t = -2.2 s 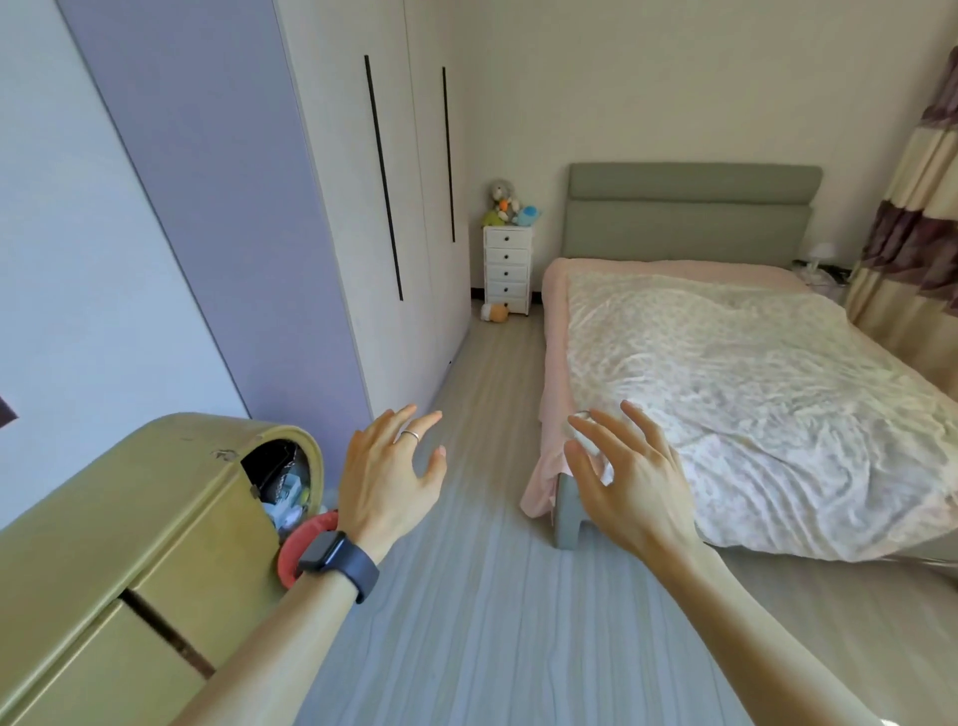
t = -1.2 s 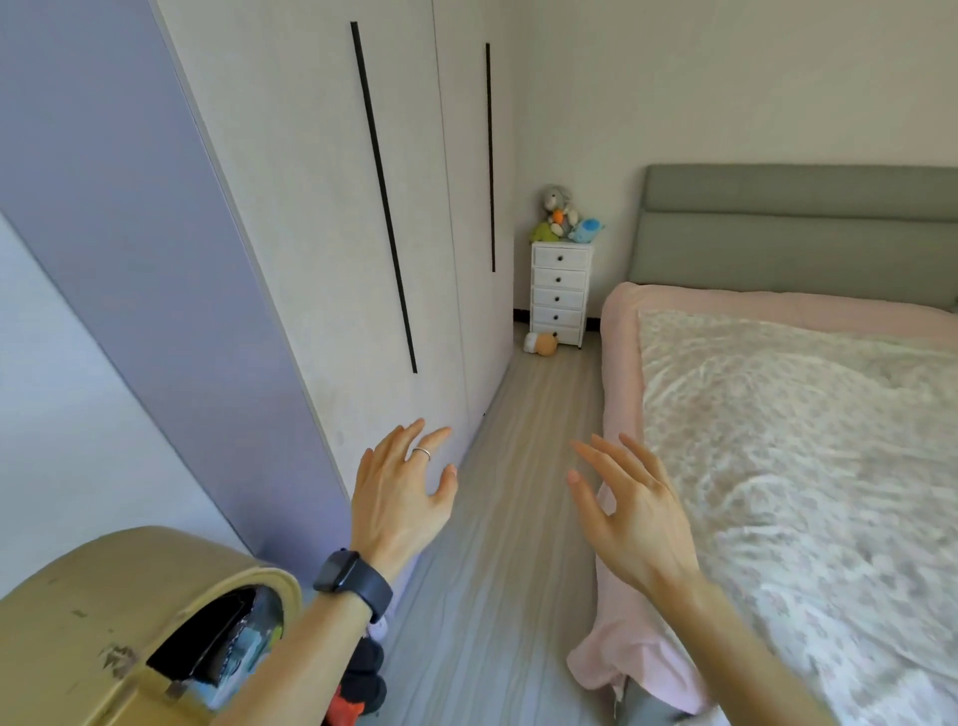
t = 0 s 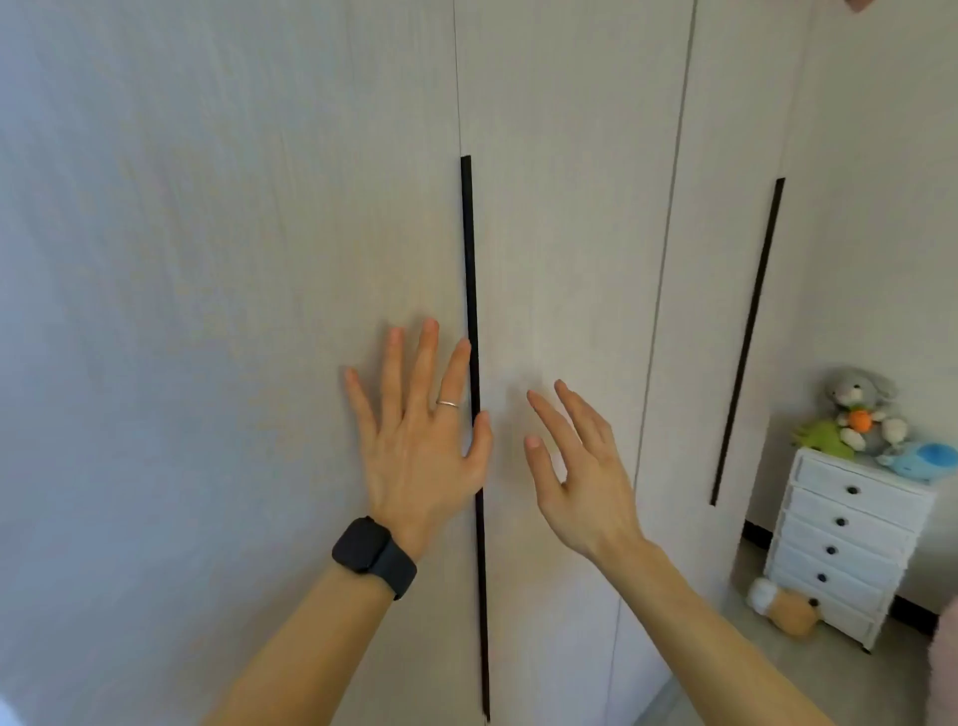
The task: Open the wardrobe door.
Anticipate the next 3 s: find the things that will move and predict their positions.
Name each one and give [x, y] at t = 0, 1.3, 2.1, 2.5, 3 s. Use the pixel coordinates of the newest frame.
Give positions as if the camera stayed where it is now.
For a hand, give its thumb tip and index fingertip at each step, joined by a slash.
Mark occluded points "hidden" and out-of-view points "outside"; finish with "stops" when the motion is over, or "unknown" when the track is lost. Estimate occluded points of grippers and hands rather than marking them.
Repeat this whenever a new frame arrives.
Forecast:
wardrobe door with long black handle: [254, 359] [282, 380] [345, 689] outside outside
left hand: [474, 404]/[449, 337] [521, 419]/[488, 341] outside unknown
right hand: [533, 434]/[532, 391] [503, 387]/[500, 340] outside unknown

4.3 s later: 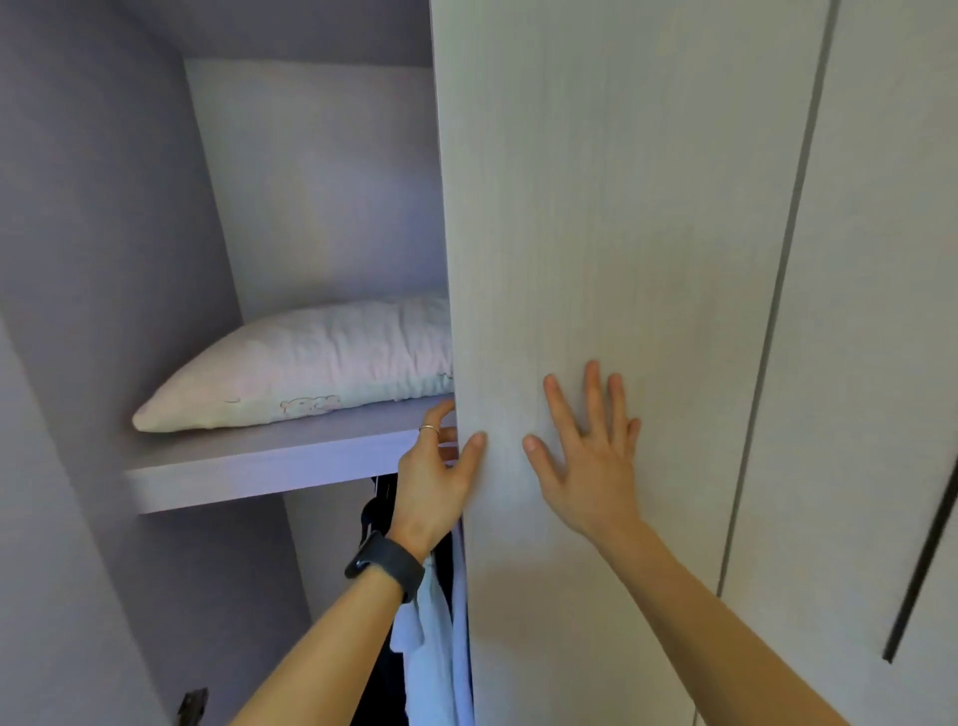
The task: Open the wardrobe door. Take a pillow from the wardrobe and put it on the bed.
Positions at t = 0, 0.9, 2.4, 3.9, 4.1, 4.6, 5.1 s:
plain wardrobe door without handle: [614, 352] [659, 463] [931, 529] [754, 404] stops
pale pink pillow with bow patch: [329, 359] [329, 359] [329, 359] [436, 333] [435, 335] [478, 371] [465, 443]
left hand: [480, 433]/[463, 398] [544, 563]/[545, 498] outside [427, 386]/[424, 341] [426, 386]/[425, 349] [409, 379]/[385, 376] [397, 468]/[314, 429]
right hand: [534, 437]/[558, 377] [566, 707]/[597, 622] outside [543, 376]/[532, 327] [545, 371]/[533, 331] [527, 458]/[520, 400] [503, 616]/[496, 553]

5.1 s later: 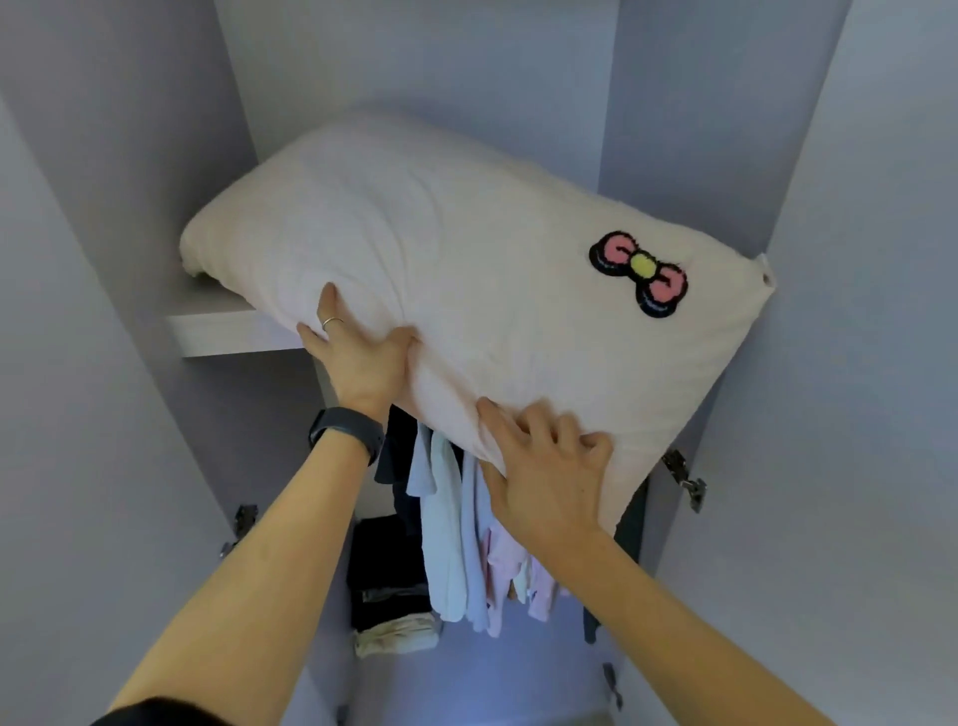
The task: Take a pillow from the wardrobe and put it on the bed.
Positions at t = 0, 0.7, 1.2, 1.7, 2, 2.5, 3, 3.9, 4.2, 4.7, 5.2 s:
pale pink pillow with bow patch: [472, 307] [418, 353] [423, 351] [410, 464] [422, 584] outside outside hidden hidden hidden hidden
left hand: [408, 330]/[332, 288] [337, 287]/[286, 240] [340, 288]/[274, 262] [327, 435]/[259, 410] [344, 564]/[277, 534] outside outside unknown
right hand: [496, 461]/[495, 410] [458, 277]/[565, 259] [494, 290]/[566, 275] [480, 472]/[563, 413] [486, 591]/[569, 526] [530, 700]/[566, 612] outside unknown

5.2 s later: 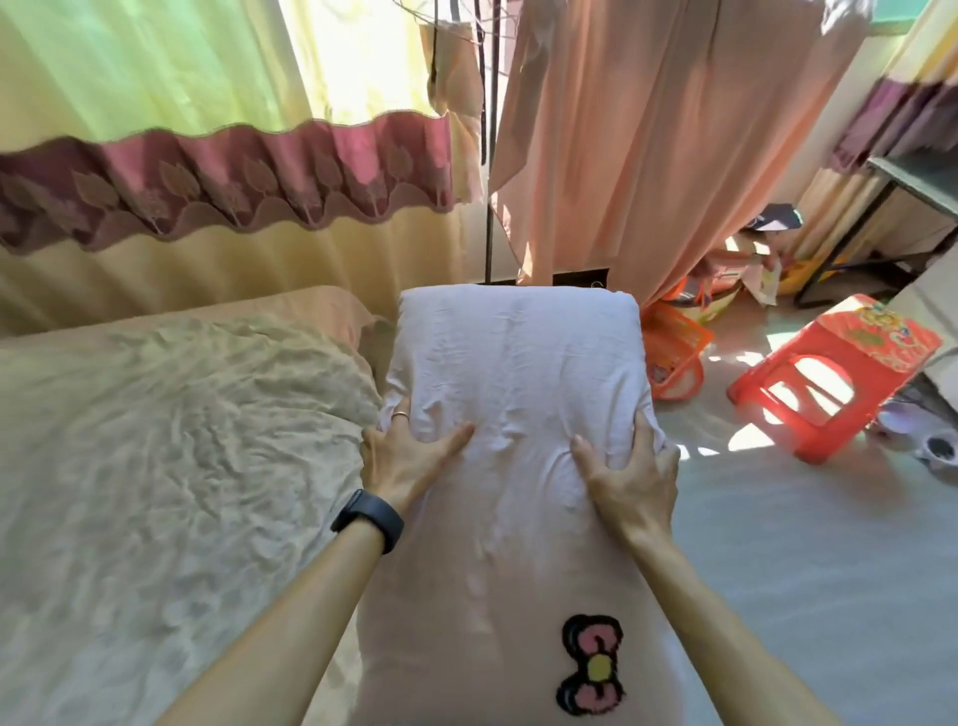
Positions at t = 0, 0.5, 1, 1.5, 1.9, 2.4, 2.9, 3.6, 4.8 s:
pale pink pillow with bow patch: [519, 494] [437, 293] [368, 207] [261, 178] [210, 164] [182, 142] [117, 172] outside outside
left hand: [470, 421]/[412, 394] [395, 255]/[355, 263] [322, 190]/[284, 208] [214, 169]/[179, 198] [161, 166]/[130, 202] [148, 155]/[130, 186] [80, 185]/[66, 219] outside outside
right hand: [579, 435]/[635, 408] [469, 252]/[511, 233] [376, 173]/[399, 156] [262, 153]/[278, 141] [201, 149]/[204, 140] [162, 135]/[147, 131] [95, 170]/[79, 169] outside outside

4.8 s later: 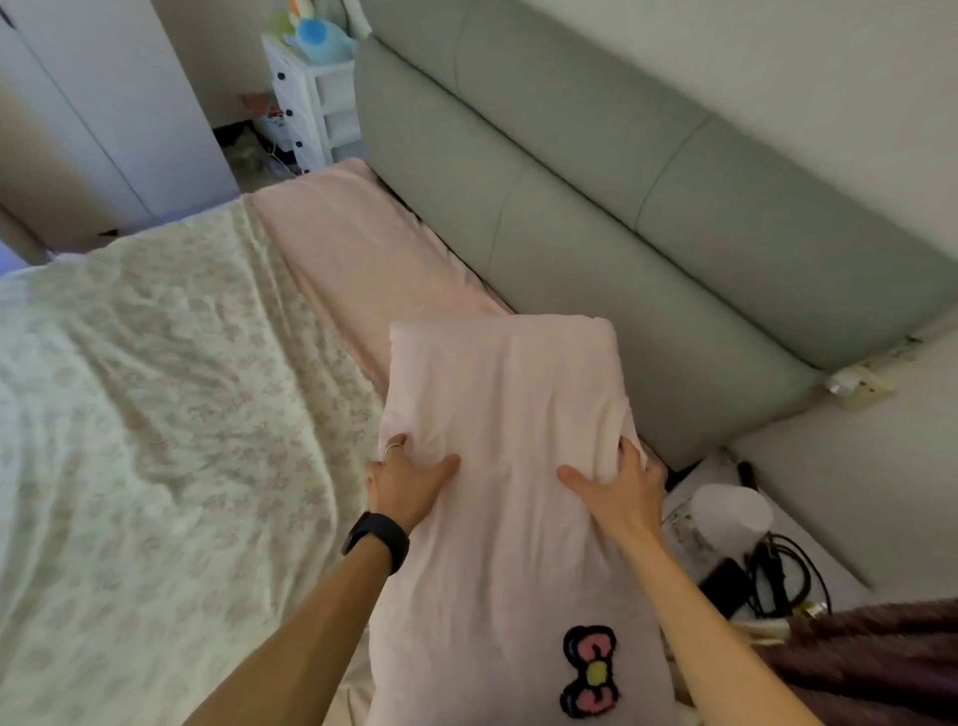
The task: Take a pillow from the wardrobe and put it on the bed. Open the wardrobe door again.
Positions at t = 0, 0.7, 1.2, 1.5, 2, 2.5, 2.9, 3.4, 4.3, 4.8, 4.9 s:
pale pink pillow with bow patch: [512, 509] [514, 384] [500, 395] stops
left hand: [458, 453]/[405, 433] [474, 359]/[433, 372] [467, 384]/[425, 391] [478, 388]/[441, 386] [508, 428]/[472, 420] [506, 479]/[481, 477] [321, 555]/[290, 555] unknown
right hand: [558, 462]/[616, 435] [530, 338]/[547, 317] [522, 359]/[538, 339] [532, 366]/[543, 343] [534, 408]/[542, 379] [544, 416]/[549, 410] [329, 487]/[316, 473] unknown

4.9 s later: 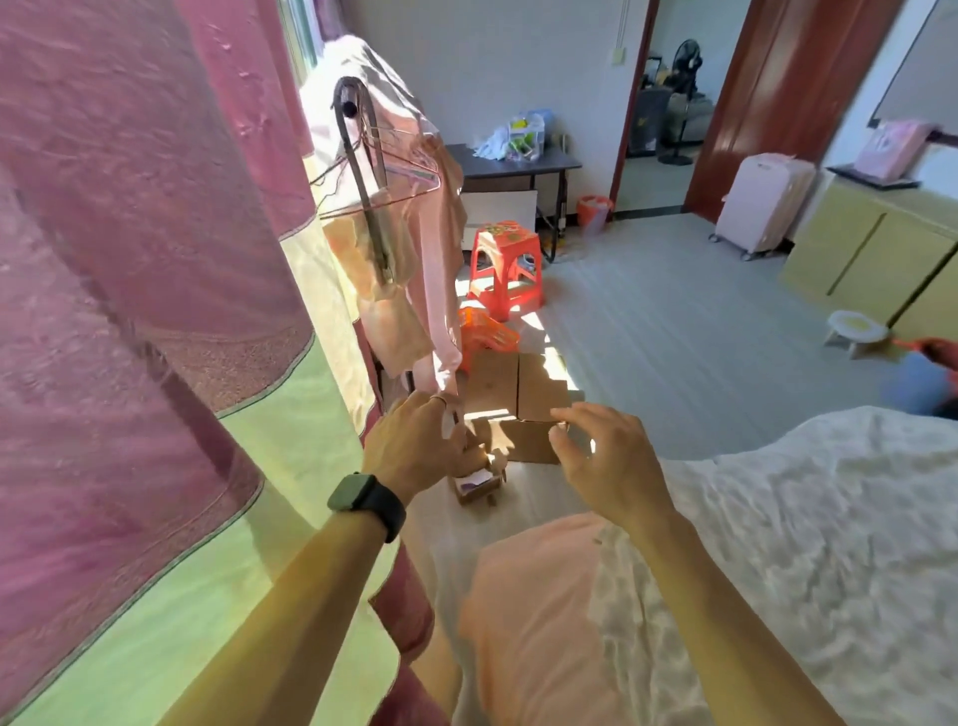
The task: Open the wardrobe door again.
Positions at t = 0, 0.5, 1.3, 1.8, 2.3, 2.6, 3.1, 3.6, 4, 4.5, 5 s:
left hand: [467, 425]/[462, 403] [471, 315]/[470, 311] [716, 241]/[727, 240] [851, 188]/[868, 185] outside outside outside outside outside outside unknown
right hand: [557, 430]/[551, 413] [534, 326]/[534, 320] [740, 252]/[748, 252] [888, 209]/[896, 208] outside outside outside outside outside outside unknown

